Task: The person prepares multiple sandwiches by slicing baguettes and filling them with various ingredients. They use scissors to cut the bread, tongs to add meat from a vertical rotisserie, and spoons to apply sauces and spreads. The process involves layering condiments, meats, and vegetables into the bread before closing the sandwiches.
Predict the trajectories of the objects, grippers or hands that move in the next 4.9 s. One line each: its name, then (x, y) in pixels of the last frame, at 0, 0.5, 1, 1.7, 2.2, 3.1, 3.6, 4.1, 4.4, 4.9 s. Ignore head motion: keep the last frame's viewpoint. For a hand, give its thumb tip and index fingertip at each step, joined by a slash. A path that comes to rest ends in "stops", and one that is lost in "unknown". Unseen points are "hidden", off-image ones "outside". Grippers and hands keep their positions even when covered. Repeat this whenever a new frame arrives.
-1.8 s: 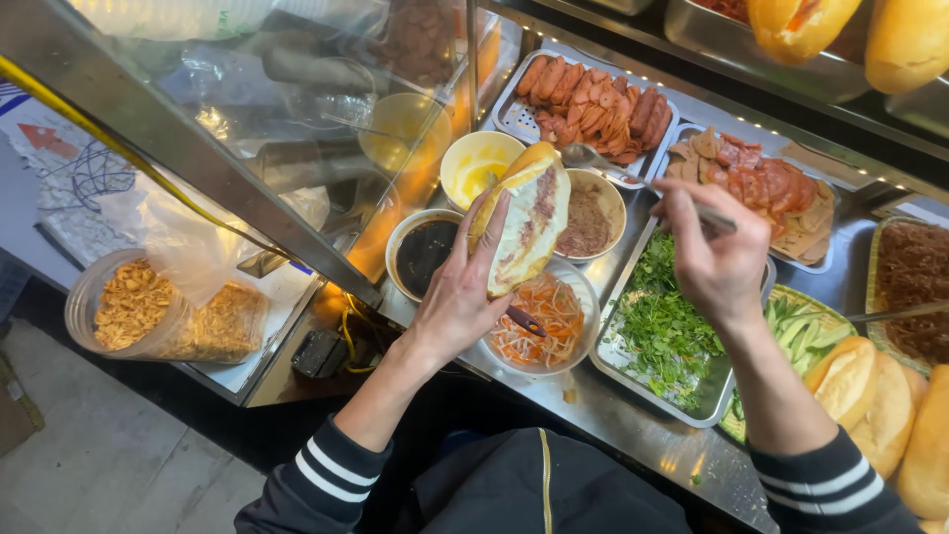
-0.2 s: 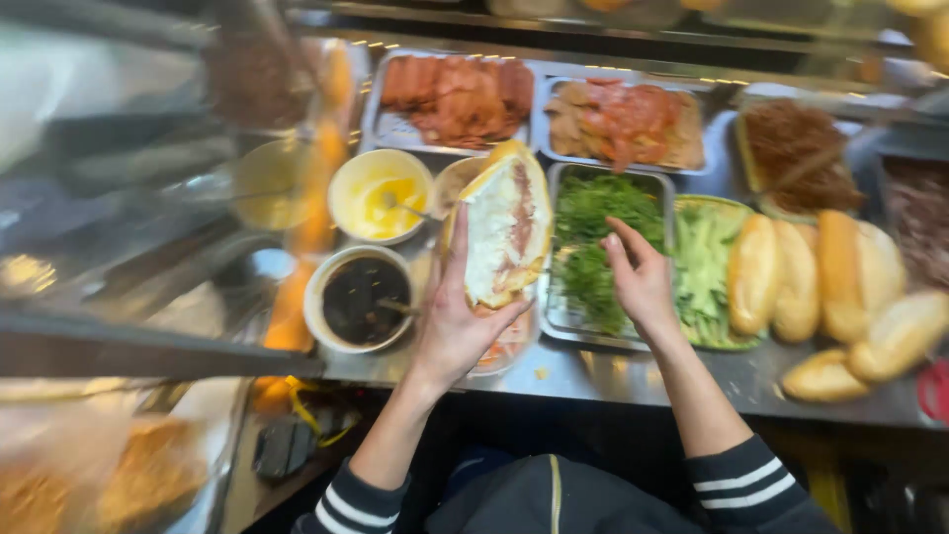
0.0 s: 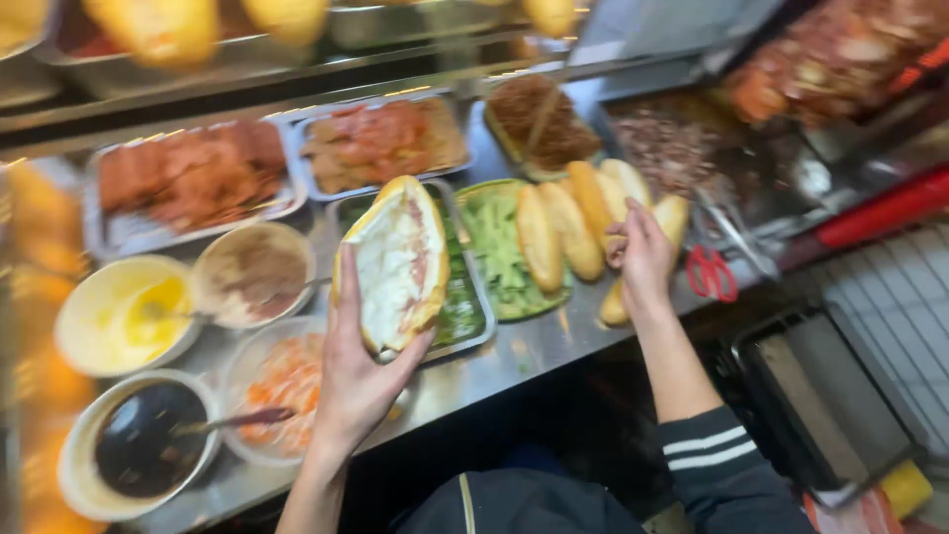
split baguette roll: (393, 267) (644, 248) (671, 238) (654, 238) (657, 246) outside outside hidden hidden hidden
split baguette roll: (540, 237) (540, 237) (540, 237) (540, 237) (540, 237) (540, 237) (540, 237) (540, 233) (554, 227) (607, 243)
red squeeze bottle: (875, 215) (899, 207) (882, 222) (860, 194) (832, 168) (714, 201) (860, 235) (884, 227) (898, 211) (918, 228)
left hand: (433, 334)/(346, 248) (654, 316)/(610, 222) (687, 291)/(646, 206) (676, 295)/(626, 217) (683, 311)/(622, 225) outside outside (547, 249)/(518, 224) (557, 215)/(513, 202) (593, 255)/(579, 219)
right hand: (634, 218)/(630, 206) (873, 227)/(826, 222) (886, 234)/(839, 228) (781, 220)/(840, 186) (788, 183)/(837, 155) (734, 190)/(707, 185) (898, 247)/(830, 241) (879, 240)/(782, 265) (883, 226)/(791, 252) (662, 244)/(666, 205)

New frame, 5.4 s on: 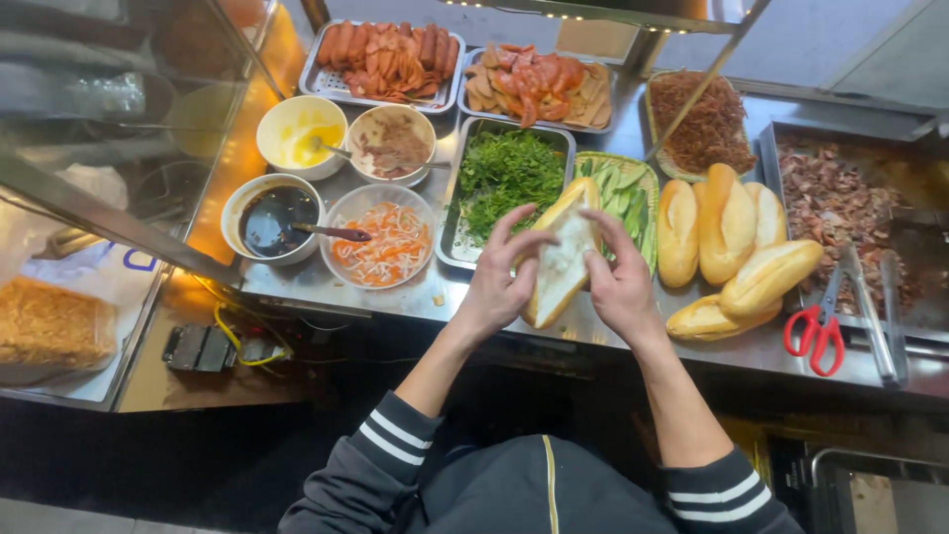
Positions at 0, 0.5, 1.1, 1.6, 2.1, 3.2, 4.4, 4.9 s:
split baguette roll: (562, 252) (491, 183) (411, 161) (260, 157) (221, 180) (228, 183) (238, 144) (232, 145)
metal pâté fork: (424, 165) (424, 165) (424, 165) (424, 165) (424, 165) (424, 165) (424, 165) (386, 151)
metal butter spoon: (334, 150) (334, 150) (334, 150) (328, 133) (322, 116) (337, 141) (294, 203) hidden
left hand: (530, 258)/(561, 242) (472, 205)/(456, 154) (419, 162)/(391, 126) (309, 203)/(249, 154) (259, 213)/(208, 178) (272, 221)/(208, 177) (282, 212)/(207, 135) (276, 195)/(204, 136)
right hand: (594, 253)/(585, 208) (508, 199)/(521, 123) (433, 166)/(416, 95) (317, 132)/(307, 121) (333, 112)/(336, 114) (374, 120)/(366, 127) (353, 227)/(329, 223) (393, 150)/(398, 127)

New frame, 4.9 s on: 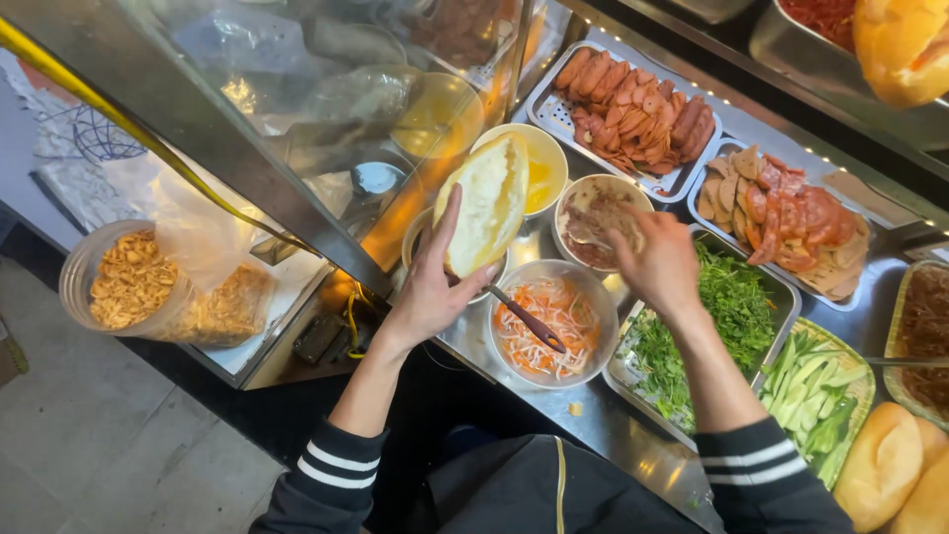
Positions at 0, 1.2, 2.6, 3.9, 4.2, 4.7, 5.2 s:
split baguette roll: (483, 205) (507, 221) (531, 191) (527, 208) (552, 210) (588, 218) (912, 452)
metal pâté fork: (605, 237) (641, 268) (578, 301) (604, 273) (630, 243) (648, 264) (648, 264)
left hand: (496, 267)/(456, 178) (522, 281)/(482, 195) (533, 264)/(503, 150) (522, 282)/(490, 169) (536, 294)/(528, 185) (573, 313)/(557, 194) (861, 516)/(881, 394)
right hand: (608, 235)/(622, 209) (677, 270)/(657, 265) (597, 346)/(586, 331) (633, 323)/(622, 310) (684, 248)/(666, 237) (661, 264)/(670, 246) outside

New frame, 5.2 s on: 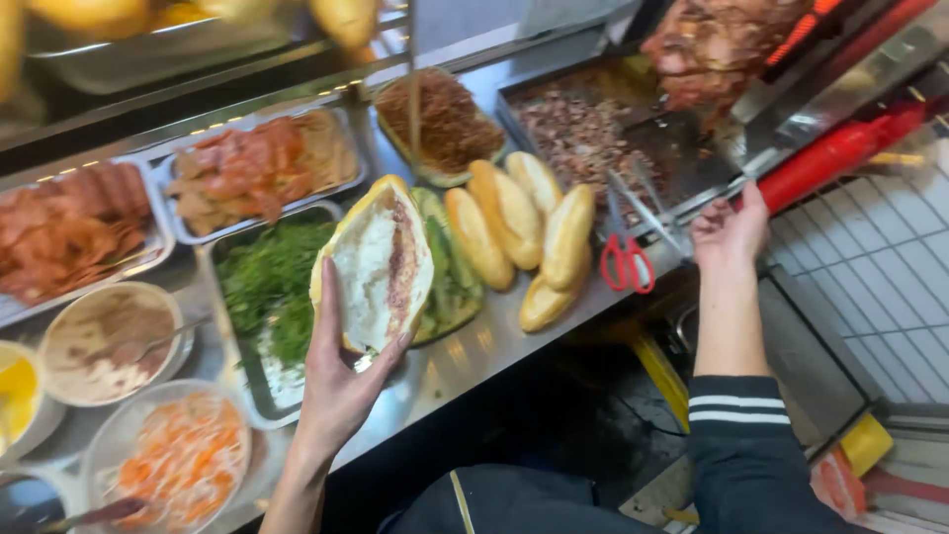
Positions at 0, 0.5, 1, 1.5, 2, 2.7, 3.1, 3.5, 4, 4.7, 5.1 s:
split baguette roll: (377, 267) (592, 210) (565, 222) (529, 239) (521, 266) outside hidden hidden hidden hidden hidden
split baguette roll: (568, 234) (568, 234) (568, 234) (568, 234) (568, 234) (568, 234) (568, 234) (568, 234) (576, 229) (585, 218) (473, 293)
red squeeze bottle: (816, 163) (794, 175) (689, 213) (677, 185) (664, 152) (576, 191) (604, 214) (737, 202) (748, 193) (740, 187) (740, 187)
left hand: (405, 334)/(324, 260) (607, 267)/(557, 194) (591, 272)/(528, 206) (564, 288)/(485, 235) (554, 316)/(475, 251) outside outside (366, 174)/(337, 140) (592, 256)/(565, 233) (592, 246)/(574, 207) (449, 326)/(458, 278)
right hand: (748, 181)/(727, 197) (815, 183)/(761, 181) (665, 233)/(723, 181) (641, 202)/(688, 153) (655, 156)/(682, 132) (611, 198)/(586, 190) (644, 225)/(604, 211) (783, 208)/(724, 199) (795, 190)/(718, 210) (592, 229)/(614, 173) (498, 291)/(481, 227)

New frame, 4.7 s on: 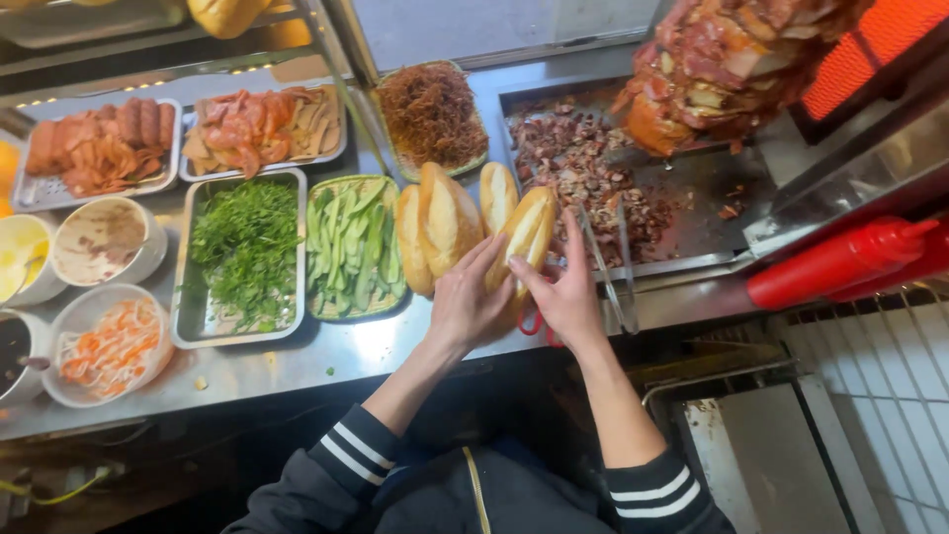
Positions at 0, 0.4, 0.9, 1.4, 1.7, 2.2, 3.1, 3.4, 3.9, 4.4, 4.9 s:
split baguette roll: (520, 249) (373, 283) (213, 291) (111, 272) (40, 312) outside outside outside outside outside outside
metal butter spoon: (16, 282) (16, 282) (16, 282) (16, 282) (16, 282) (47, 261) (51, 265) (39, 273) outside outside outside
left hand: (513, 281)/(507, 235) (311, 313)/(318, 271) (133, 338)/(115, 295) (78, 329)/(45, 296) (25, 348)/outside outside outside outside outside outside outside
right hand: (510, 263)/(569, 210) (383, 295)/(376, 229) (197, 326)/(170, 248) (106, 293)/(86, 219) (36, 295)/(33, 245) (69, 275)/(59, 269) (75, 239)/(72, 248) (64, 251)/(58, 259) (25, 285)/(2, 284) outside (37, 326)/(24, 332)

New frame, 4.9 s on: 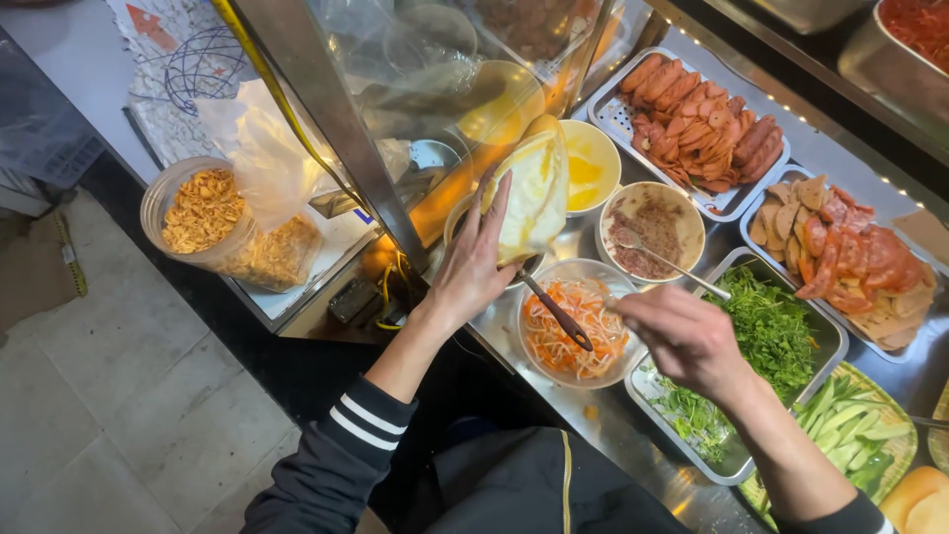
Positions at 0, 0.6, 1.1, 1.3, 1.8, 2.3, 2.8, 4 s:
split baguette roll: (529, 191) (494, 208) (492, 212) (506, 206) (509, 186) (510, 203) (538, 212) (545, 226)
metal pâté fork: (678, 268) (678, 268) (678, 268) (678, 268) (678, 268) (678, 268) (709, 247) (760, 270)
metal butter spoon: (586, 297) (594, 195) (587, 194) (566, 229) (544, 300) (566, 207) hidden hidden
left hand: (514, 266)/(509, 169) (500, 276)/(466, 177) (494, 281)/(469, 190) (510, 272)/(484, 177) (499, 264)/(478, 173) (517, 279)/(481, 173) (531, 277)/(512, 183) (544, 296)/(520, 193)
right hand: (627, 320)/(610, 311) (603, 194)/(597, 190) (636, 196)/(618, 193) (582, 268)/(573, 251) (571, 348)/(556, 336) (586, 243)/(598, 216) (679, 244)/(675, 246) (728, 267)/(707, 260)

